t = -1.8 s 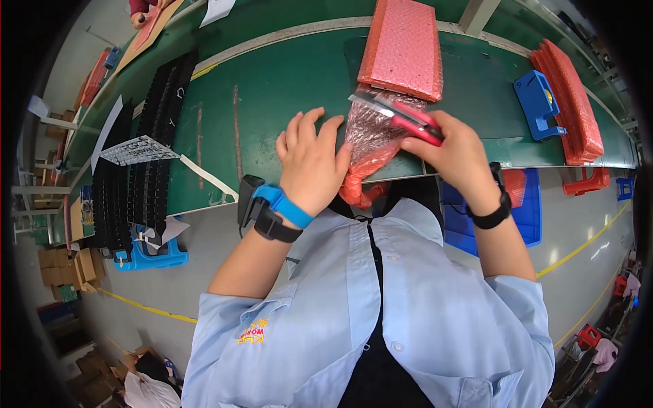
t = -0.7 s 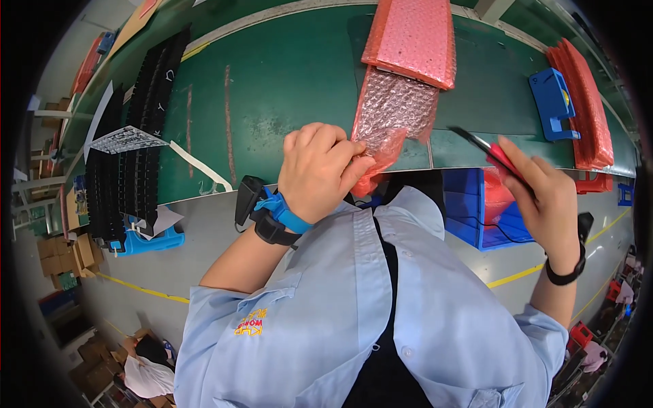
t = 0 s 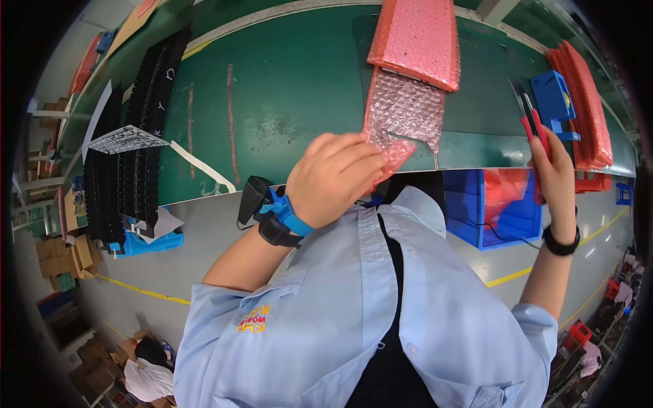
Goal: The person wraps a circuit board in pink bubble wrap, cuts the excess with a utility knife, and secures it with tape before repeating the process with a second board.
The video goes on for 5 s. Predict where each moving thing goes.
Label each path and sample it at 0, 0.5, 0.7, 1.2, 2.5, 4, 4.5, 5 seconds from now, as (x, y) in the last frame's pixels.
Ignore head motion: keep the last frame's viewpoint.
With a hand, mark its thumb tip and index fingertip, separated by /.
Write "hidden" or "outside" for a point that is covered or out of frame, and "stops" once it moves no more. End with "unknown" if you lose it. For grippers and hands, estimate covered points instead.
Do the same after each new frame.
red utility knife: (533, 122) (509, 120) stops
circuit board wrapped in pink bubble wrap: (416, 39) (410, 38) (405, 41) (407, 50) (419, 44) (410, 48) stops
long pink bubble wrap strip: (390, 163) (321, 179) (269, 184) (402, 151) (368, 190) (426, 133) stops
left hand: (376, 176)/(376, 159) (300, 141)/(301, 136) (221, 146)/(234, 137) (379, 152)/(379, 140) (398, 130)/(394, 123) (408, 132)/(406, 120) stops
right hand: (524, 142)/(527, 120) (402, 133)/(400, 96) (415, 127)/(406, 109) (424, 88)/(424, 84) (563, 85)/(555, 88) (481, 95)/(442, 36) (413, 66)/(366, 37) (420, 51)/(395, 2)

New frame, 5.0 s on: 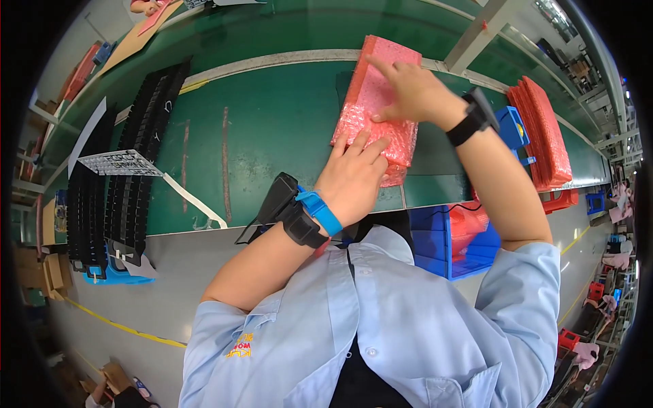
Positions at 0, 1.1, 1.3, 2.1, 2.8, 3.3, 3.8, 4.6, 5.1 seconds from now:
circuit board wrapped in pink bubble wrap: (380, 102) (390, 100) (391, 99) (391, 100) (384, 101) (381, 100) (383, 100) (384, 98) (416, 99)
long pink bubble wrap strip: (393, 177) (339, 231) (342, 230) (343, 228) (394, 176) (395, 176) (397, 176) (325, 233) (401, 176)
left hand: (379, 175)/(379, 163) (374, 174)/(368, 167) (371, 174)/(367, 167) (373, 175)/(367, 167) (381, 177)/(380, 164) (381, 177)/(380, 165) (382, 178)/(381, 167) (367, 155)/(357, 145) (398, 182)/(396, 175)
right hand: (392, 101)/(374, 56) (544, 134)/(537, 139) (542, 164)/(539, 168) (530, 199)/(539, 168) (398, 131)/(368, 104) (385, 120)/(356, 96) (388, 97)/(387, 54) (406, 134)/(415, 123) (449, 136)/(427, 123)

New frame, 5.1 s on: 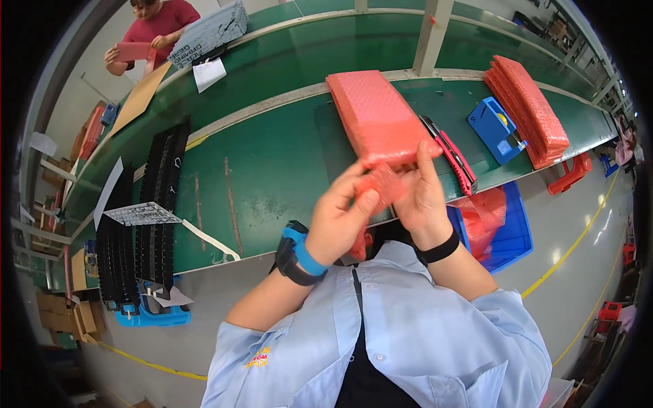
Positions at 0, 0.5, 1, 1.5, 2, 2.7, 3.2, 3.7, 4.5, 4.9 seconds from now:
circuit board wrapped in pink bubble wrap: (380, 115) (395, 108) (555, 81) (530, 97) (551, 133) stops
long pink bubble wrap strip: (380, 189) (380, 209) (387, 221) (387, 226) (387, 233) (330, 207) (323, 263) (324, 250) (433, 234) (345, 204)
left hand: (376, 195)/(376, 189) (376, 217)/(373, 212) (379, 230)/(373, 223) (379, 234)/(373, 226) (375, 242)/(375, 241) (362, 237)/(370, 223) (112, 163)/(111, 181) (47, 167)/(49, 175) (404, 247)/(403, 230) (119, 198)/(116, 182)
right hand: (422, 140)/(401, 133) (458, 161)/(435, 149) (583, 122)/(578, 114) (564, 119)/(560, 121) (389, 264)/(386, 233) (459, 215)/(429, 167) (433, 248)/(434, 246) (437, 236)/(443, 229) (487, 250)/(493, 238) (458, 211)/(469, 197)

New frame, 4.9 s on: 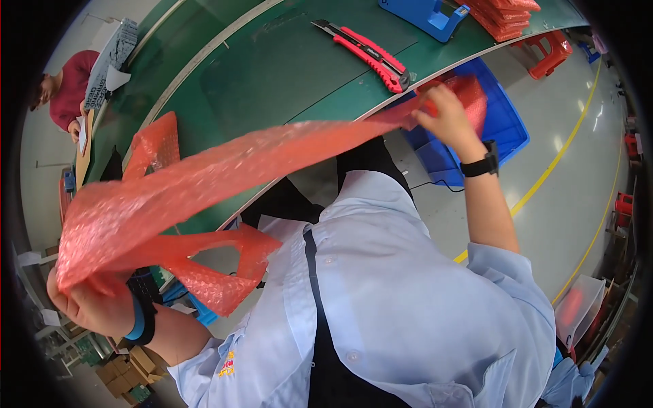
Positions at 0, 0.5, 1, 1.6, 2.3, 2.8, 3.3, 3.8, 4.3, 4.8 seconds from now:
long pink bubble wrap strip: (225, 171) (215, 204) (263, 254) (365, 229) (360, 203) (336, 196) (310, 168) (302, 226) (306, 112) (343, 158)
left hand: (70, 270)/(65, 259) (78, 292)/(71, 272) (166, 328)/(168, 171) (271, 179)/(355, 175) (216, 300)/(189, 275) (188, 301)/(163, 287) (299, 205)/(281, 184) (239, 301)/(220, 278) (202, 194)/(185, 180) (226, 321)/(207, 288)
right hand: (415, 114)/(423, 94) (347, 194)/(349, 154) (378, 188)/(381, 181) (473, 123)/(470, 118) (579, 113)/(575, 113) (557, 110)/(554, 116) (354, 192)/(342, 124) (445, 186)/(453, 149) (520, 23)/(505, 20) outside

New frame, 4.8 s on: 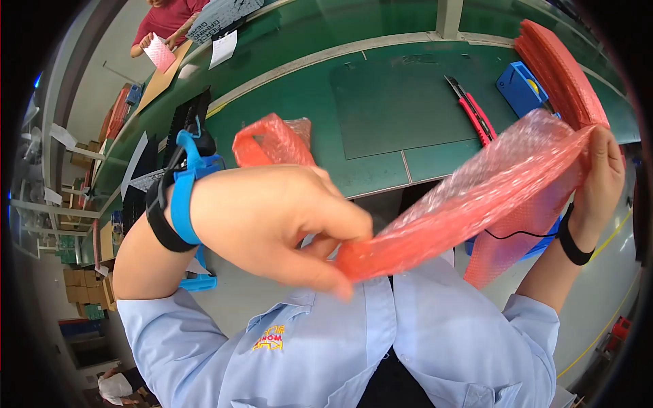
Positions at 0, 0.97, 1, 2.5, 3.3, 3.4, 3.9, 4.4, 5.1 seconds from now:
long pink bubble wrap strip: (474, 199) (469, 163) (470, 161) (531, 203) (525, 225) (522, 197) (438, 188) (416, 218) (426, 189)
left hand: (329, 287)/(330, 250) (326, 206)/(307, 177) (327, 186)/(309, 162) (492, 223)/(488, 202) (282, 237)/(274, 220) (297, 194)/(288, 186) (392, 174)/(376, 163) (377, 213)/(394, 192) (369, 214)/(344, 187)
right hand: (604, 132)/(592, 123) (609, 134)/(600, 129) (610, 136)/(601, 131) (627, 171)/(618, 153) (608, 179)/(601, 193) (615, 184)/(606, 195) (466, 250)/(488, 143) (426, 198)/(448, 185) (460, 176)/(478, 165)

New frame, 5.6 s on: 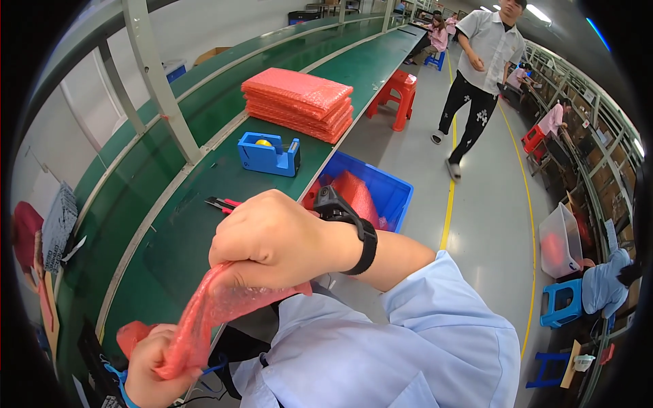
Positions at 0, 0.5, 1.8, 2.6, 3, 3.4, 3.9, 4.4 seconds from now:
long pink bubble wrap strip: (201, 316) (177, 310) (206, 286) (224, 303) (209, 302) (221, 306) (182, 309) (211, 293)
left hand: (192, 375)/(173, 361) (135, 326)/(127, 333) (197, 344)/(179, 338) (202, 355)/(196, 351) (175, 336)/(170, 331) (193, 361)/(191, 360) (143, 347)/(133, 345) (157, 391)/(154, 371)
right hand: (216, 286)/(225, 263) (223, 290)/(232, 269) (236, 259)/(244, 249) (252, 274)/(258, 256) (249, 283)/(255, 264) (254, 266)/(258, 248) (233, 274)/(237, 260) (249, 228)/(255, 222)

